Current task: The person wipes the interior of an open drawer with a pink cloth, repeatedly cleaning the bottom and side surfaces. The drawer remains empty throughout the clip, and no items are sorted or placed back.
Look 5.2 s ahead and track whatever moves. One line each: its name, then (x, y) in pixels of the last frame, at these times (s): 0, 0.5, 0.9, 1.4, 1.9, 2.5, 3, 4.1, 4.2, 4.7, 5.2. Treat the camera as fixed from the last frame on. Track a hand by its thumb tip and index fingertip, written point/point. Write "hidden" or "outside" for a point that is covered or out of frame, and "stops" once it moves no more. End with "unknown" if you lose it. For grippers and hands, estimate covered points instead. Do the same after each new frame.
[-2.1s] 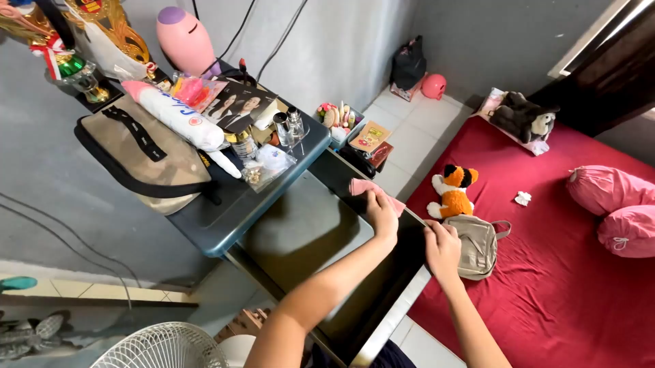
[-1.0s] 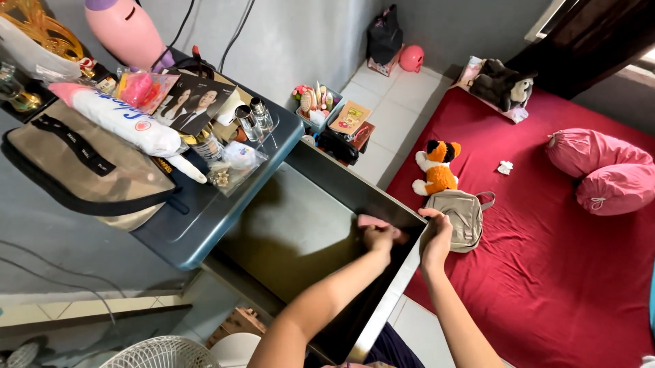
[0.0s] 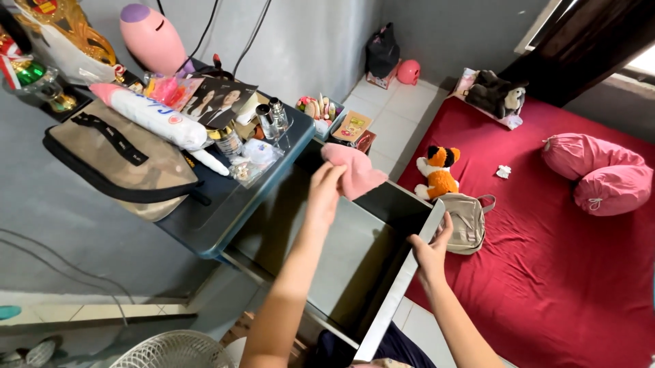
pink cloth: (353, 170) (248, 195) (277, 221) (276, 220) (289, 227) (334, 238) (284, 231) (325, 293) (325, 289) (260, 231) (313, 277)
left hand: (346, 165)/(346, 164) (248, 205)/(247, 191) (279, 239)/(276, 229) (276, 238)/(275, 227) (284, 241)/(280, 225) (285, 227)/(285, 219) (238, 227)/(229, 213) (236, 235)/(228, 217) stops
right hand: (407, 241)/(448, 214) (413, 248)/(456, 216) (430, 241)/(466, 207) (425, 245)/(466, 218) (414, 235)/(455, 216) (335, 225)/(334, 223) (275, 235)/(274, 230) (332, 297)/(315, 298) (332, 294)/(317, 295) (259, 236)/(249, 232) (315, 279)/(300, 270)

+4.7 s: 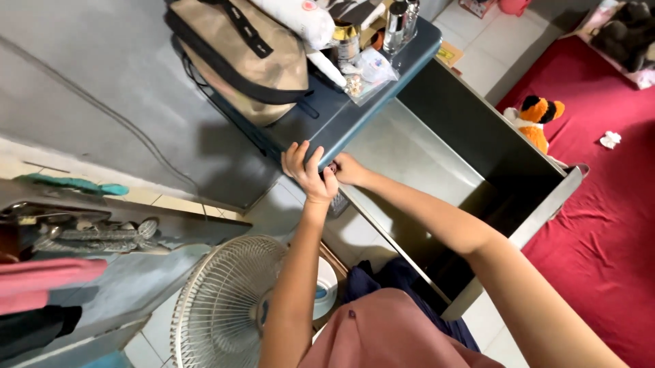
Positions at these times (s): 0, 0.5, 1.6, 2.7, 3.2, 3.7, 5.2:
pink cloth: (334, 168) (384, 224) (416, 251) (526, 228) (466, 307) (526, 193) (489, 253)
left hand: (331, 167)/(325, 146) (329, 166)/(321, 145) (330, 161)/(322, 140) (334, 163)/(326, 141) (405, 171)/(409, 148) (368, 167)/(362, 149) (505, 219)/(520, 198)
right hand: (332, 172)/(323, 166) (386, 226)/(372, 215) (400, 235)/(402, 242) (517, 241)/(524, 207) (473, 328)/(454, 297) (524, 209)/(530, 199) (485, 256)/(476, 251)

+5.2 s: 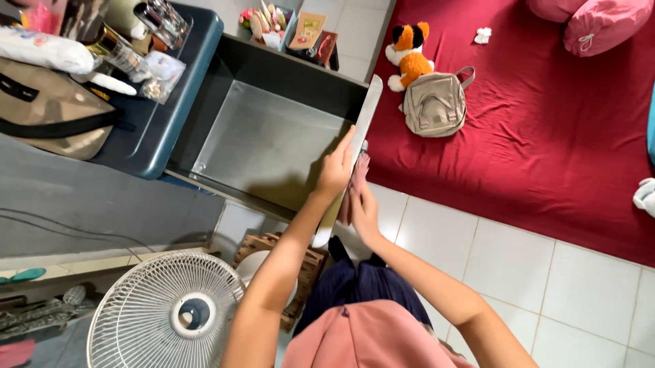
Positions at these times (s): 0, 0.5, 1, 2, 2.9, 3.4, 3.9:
pink cloth: (355, 184) (381, 108) (371, 136) (359, 184) (338, 223) (361, 225) (339, 208)
left hand: (350, 150)/(356, 127) (348, 152)/(354, 130) (349, 148)/(354, 126) (347, 153)/(352, 131) (347, 149)/(351, 129) (346, 151)/(350, 129) (303, 164)/(302, 148)
right hand: (352, 188)/(344, 187) (377, 110)/(379, 97) (362, 145)/(365, 133) (358, 186)/(357, 174) (335, 232)/(330, 224) (367, 224)/(365, 213) (348, 219)/(342, 203)

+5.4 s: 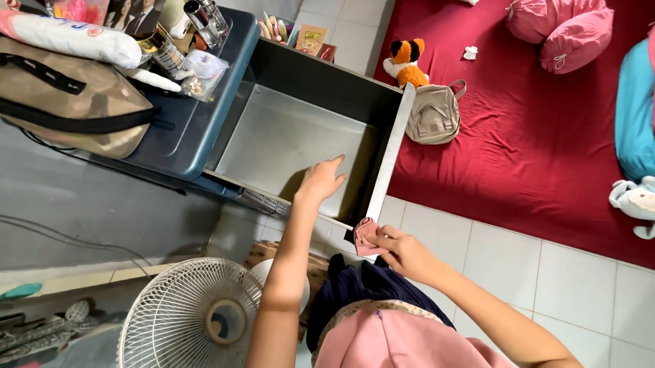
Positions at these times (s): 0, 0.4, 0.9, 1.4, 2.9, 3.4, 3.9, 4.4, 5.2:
pink cloth: (367, 237) (397, 220) (394, 181) (381, 179) (328, 161) (327, 156) (402, 142) (410, 125) (427, 88)
left hand: (344, 176)/(343, 156) (360, 164)/(361, 162) (366, 170)/(381, 167) (372, 185)/(376, 190) (331, 156)/(315, 148) (334, 157)/(314, 149) (404, 137)/(393, 113) (414, 153)/(416, 118) (420, 109)/(437, 80)
right hand: (381, 252)/(366, 240) (403, 211)/(394, 204) (406, 196)/(395, 175) (386, 209)/(397, 183) (395, 176)/(423, 135) (396, 172)/(424, 136) (434, 150)/(440, 137) (413, 160)/(409, 150) (407, 165)/(405, 151)

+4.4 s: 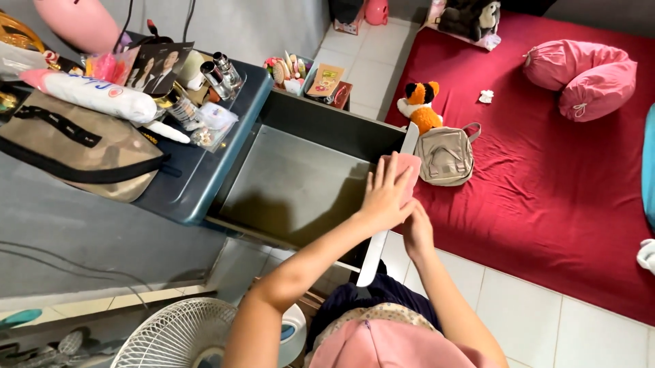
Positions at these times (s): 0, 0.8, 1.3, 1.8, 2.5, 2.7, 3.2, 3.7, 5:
pink cloth: (405, 174) (426, 135) (393, 106) (398, 139) (348, 131) (323, 126) (307, 116) (400, 137) (393, 130)
left hand: (408, 201)/(411, 167) (419, 153)/(436, 128) (386, 126)/(402, 97) (397, 143)/(402, 126) (351, 125)/(353, 116) (324, 120)/(327, 111) (313, 112)/(310, 105) (404, 143)/(400, 133) (396, 140)/(409, 129)
right hand: (408, 206)/(405, 195) (401, 212)/(400, 196) (397, 215)/(395, 200) (397, 196)/(413, 176) (387, 189)/(416, 153) (387, 191)/(416, 155) (388, 188)/(419, 159) (385, 189)/(415, 157) (385, 186)/(414, 157)

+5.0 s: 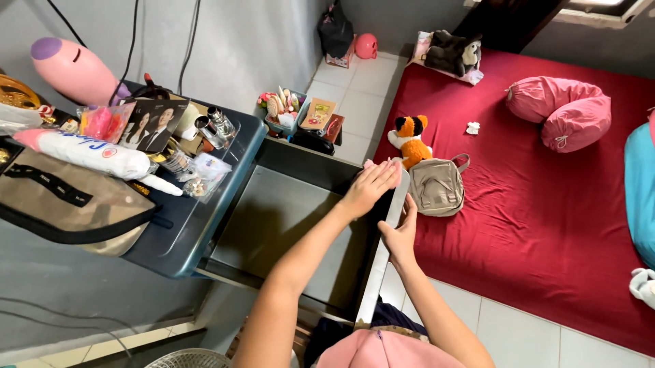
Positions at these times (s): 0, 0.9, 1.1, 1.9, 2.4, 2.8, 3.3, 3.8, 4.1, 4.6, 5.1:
pink cloth: (386, 171) (294, 149) (300, 154) (372, 169) (290, 145) (375, 170) (360, 169) (301, 151) (372, 169) (353, 168) (293, 153)
left hand: (389, 180)/(402, 170) (292, 147)/(301, 136) (302, 150)/(309, 142) (370, 171)/(380, 159) (295, 148)/(302, 133) (377, 175)/(384, 163) (359, 168)/(369, 158) (308, 153)/(315, 142) (378, 174)/(380, 166) (357, 170)/(361, 157) (300, 153)/(303, 142)

